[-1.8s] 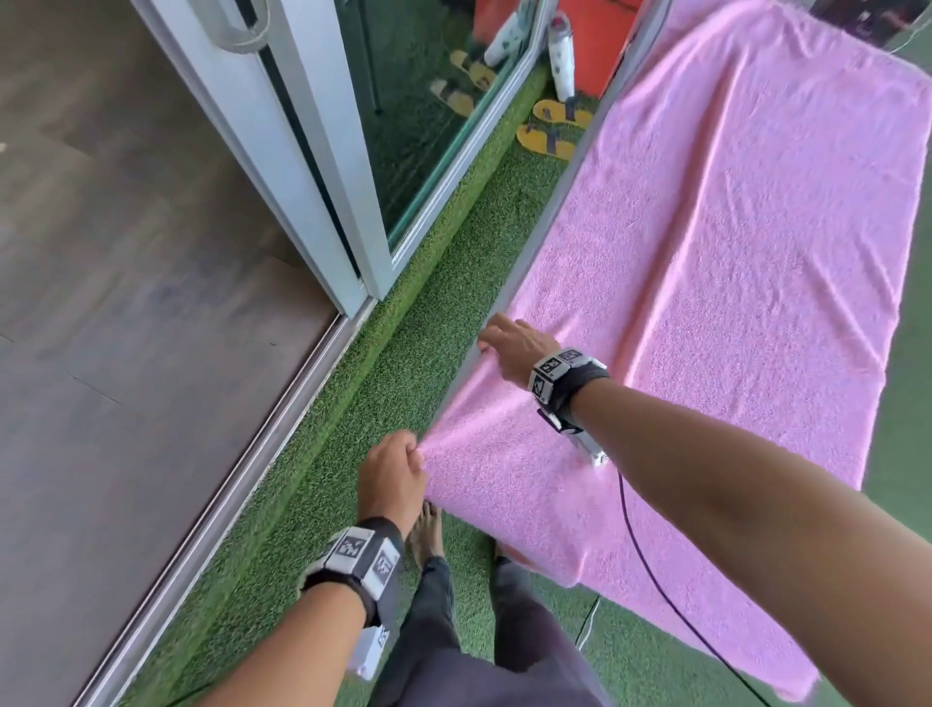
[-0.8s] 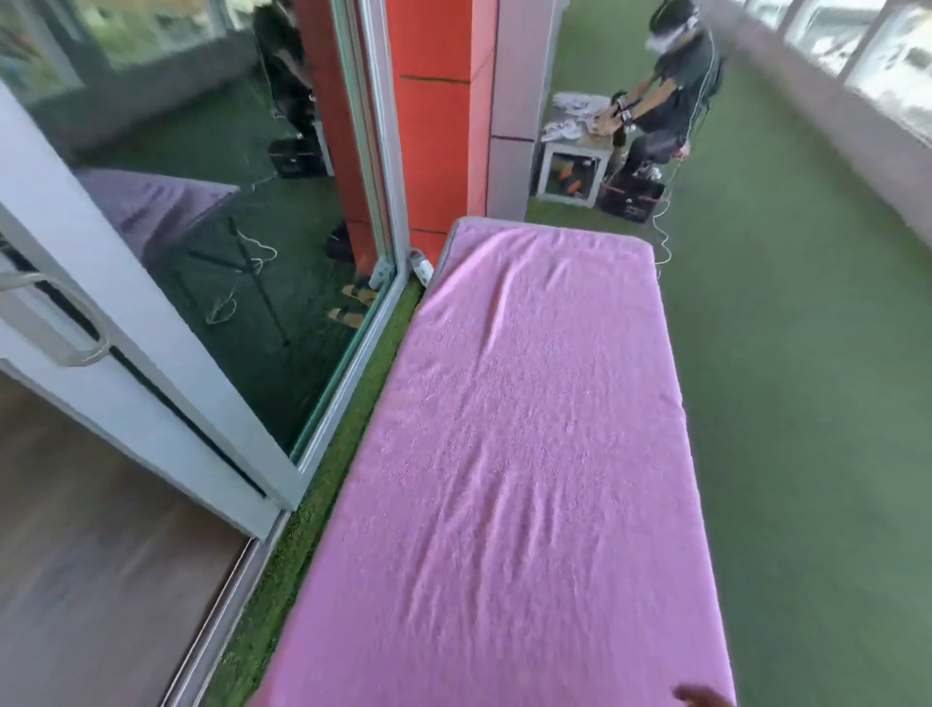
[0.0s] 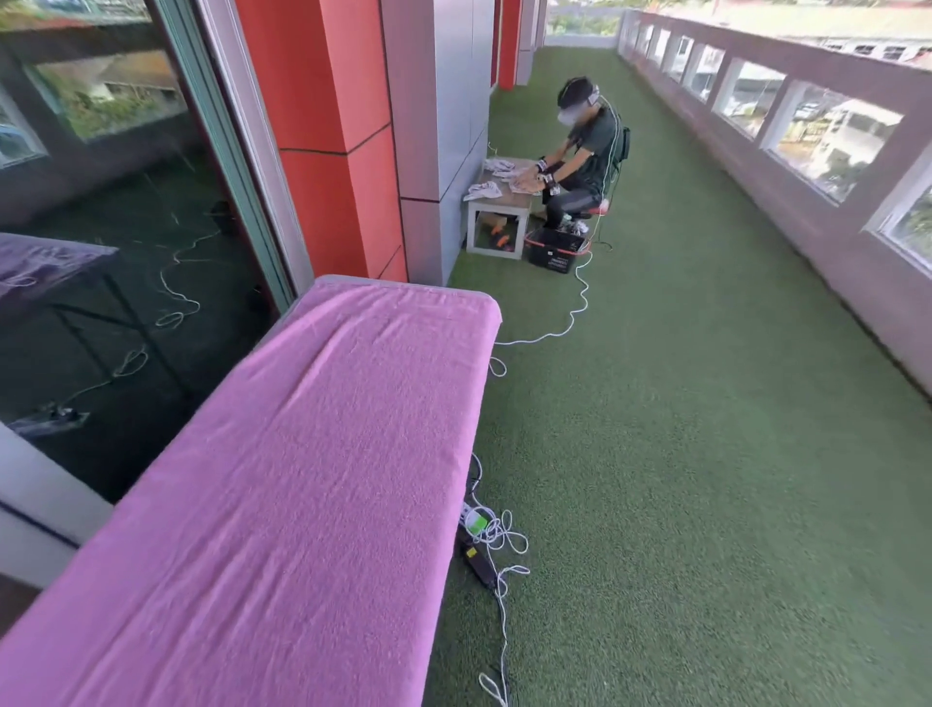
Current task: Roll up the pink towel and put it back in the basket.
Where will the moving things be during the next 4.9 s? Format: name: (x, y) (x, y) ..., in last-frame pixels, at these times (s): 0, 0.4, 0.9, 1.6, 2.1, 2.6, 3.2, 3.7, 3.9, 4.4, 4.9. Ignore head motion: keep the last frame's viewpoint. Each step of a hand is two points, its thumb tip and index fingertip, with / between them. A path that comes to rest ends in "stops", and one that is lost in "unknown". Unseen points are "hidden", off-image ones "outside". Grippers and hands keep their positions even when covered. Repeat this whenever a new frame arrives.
pink towel: (320, 474) (320, 474) (320, 474) (320, 474) (320, 474) (320, 474) (320, 474) (320, 474) (320, 474) (340, 458) (335, 457)

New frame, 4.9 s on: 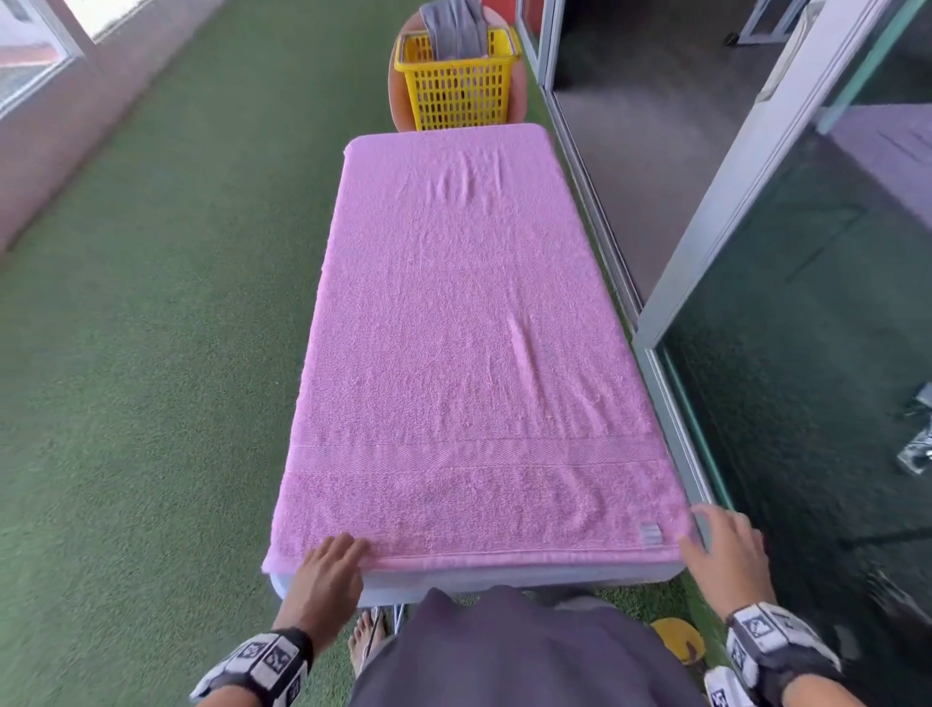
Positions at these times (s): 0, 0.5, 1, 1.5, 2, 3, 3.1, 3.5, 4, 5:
left hand: (350, 589)/(367, 564) (322, 592)/(331, 574) (305, 587)/(322, 573) (294, 565)/(294, 581) (323, 574)/(320, 566) (312, 581)/(317, 558) (307, 579)/(319, 560) (306, 543)/(306, 522) (317, 569)/(328, 544) (324, 527)/(332, 538)
right hand: (683, 547)/(689, 520) (652, 569)/(638, 549) (693, 548)/(677, 544) (683, 548)/(689, 575) (676, 572)/(660, 549) (660, 556)/(643, 538) (665, 552)/(647, 531) (663, 521)/(660, 525) (662, 557)/(645, 529) (660, 522)/(642, 511)

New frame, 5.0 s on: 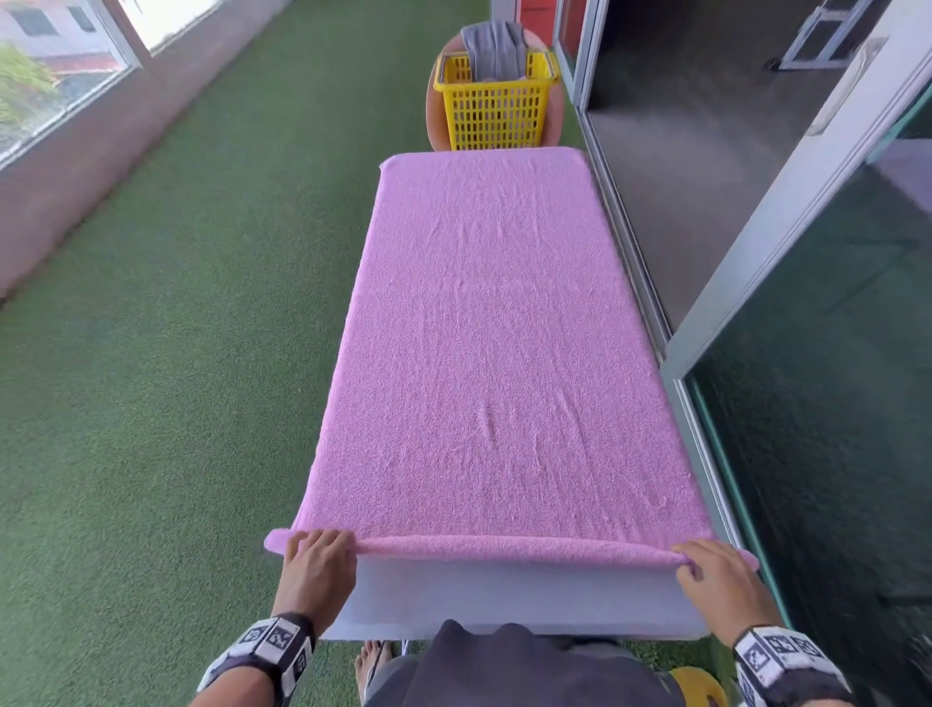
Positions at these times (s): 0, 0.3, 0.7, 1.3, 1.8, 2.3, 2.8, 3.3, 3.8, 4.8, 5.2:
pink towel: (495, 335) (495, 338) (497, 340) (498, 332) (495, 318) (492, 307) (494, 309) (490, 364) (498, 382) stops
left hand: (344, 553)/(351, 564) (335, 545)/(346, 529) (343, 539)/(347, 551) (335, 548)/(351, 532) (340, 531)/(355, 502) (350, 470)/(362, 459) (353, 486)/(370, 474) (349, 578)/(354, 589) (354, 620)/(356, 572) (358, 598)/(360, 565) (362, 591)/(364, 549)
right hand: (692, 574)/(674, 560) (686, 565)/(674, 549) (668, 542)/(668, 549) (665, 540)/(649, 518) (654, 541)/(644, 510) (658, 479)/(650, 462) (649, 491)/(631, 463) (680, 607)/(662, 582) (669, 613)/(659, 575) (670, 593)/(659, 566) (664, 593)/(646, 544)

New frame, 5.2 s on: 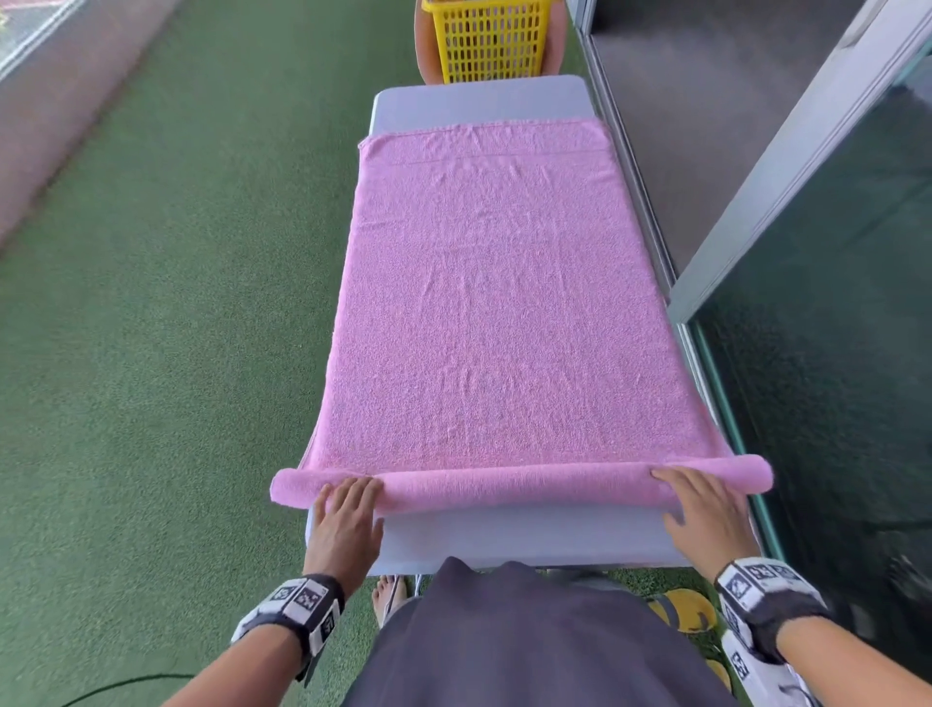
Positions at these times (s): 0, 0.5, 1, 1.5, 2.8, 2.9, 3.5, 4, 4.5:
pink towel: (502, 324) (504, 330) (502, 339) (504, 335) (503, 366) (503, 364) (504, 355) (504, 335) (502, 337)
left hand: (378, 533)/(377, 495) (381, 537)/(381, 497) (379, 532)/(383, 496) (387, 527)/(385, 481) (381, 510)/(388, 504) (376, 501)/(380, 480) (381, 494)/(387, 500) (374, 468)/(385, 457) (382, 493)/(390, 462)
right hand: (669, 526)/(653, 482) (662, 526)/(651, 490) (663, 536)/(652, 494) (663, 504)/(651, 468) (676, 512)/(662, 487) (677, 513)/(671, 490) (665, 500)/(657, 486) (669, 468)/(657, 457) (663, 478)/(644, 446)

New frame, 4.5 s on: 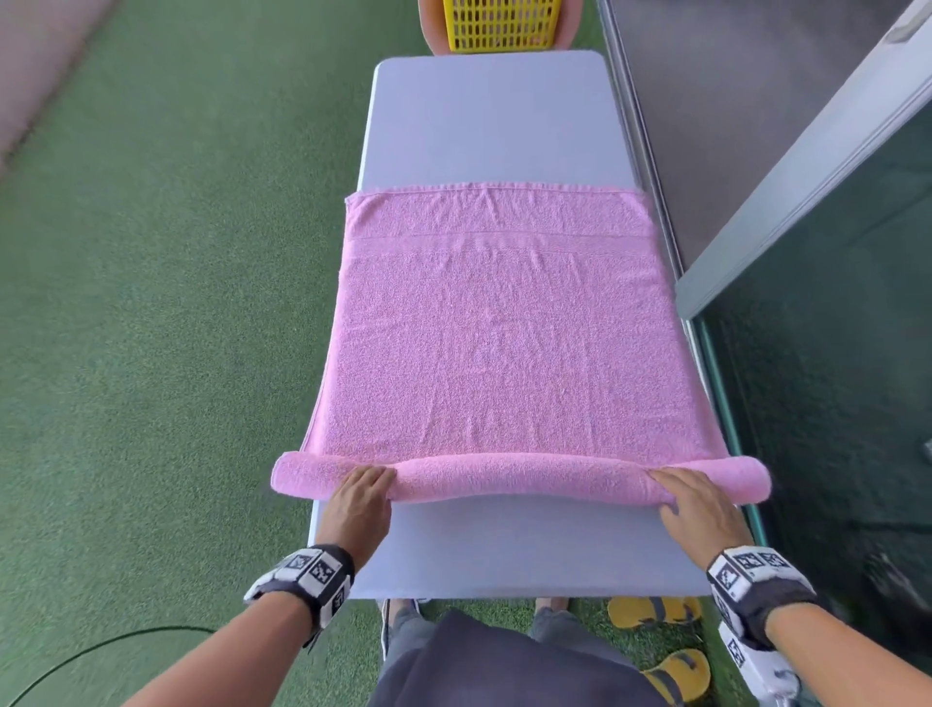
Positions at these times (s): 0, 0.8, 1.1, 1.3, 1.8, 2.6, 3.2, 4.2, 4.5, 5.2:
pink towel: (510, 357) (511, 392) (511, 393) (510, 389) (512, 376) (512, 387) (513, 391) (513, 403) (513, 397) (515, 421)
left hand: (383, 518)/(393, 487) (376, 514)/(386, 501) (371, 553)/(383, 508) (375, 514)/(390, 502) (374, 468)/(388, 457) (384, 502)/(390, 479) (379, 467)/(388, 456) (385, 472)/(393, 455) (383, 465)/(396, 456) (394, 497)/(400, 486)
right hand: (669, 510)/(651, 475) (662, 520)/(662, 514) (668, 570)/(654, 518) (666, 543)/(653, 507) (667, 476)/(656, 467) (658, 516)/(645, 483) (660, 489)/(650, 479) (648, 485)/(633, 469) (655, 480)/(640, 468) (646, 510)/(631, 474)

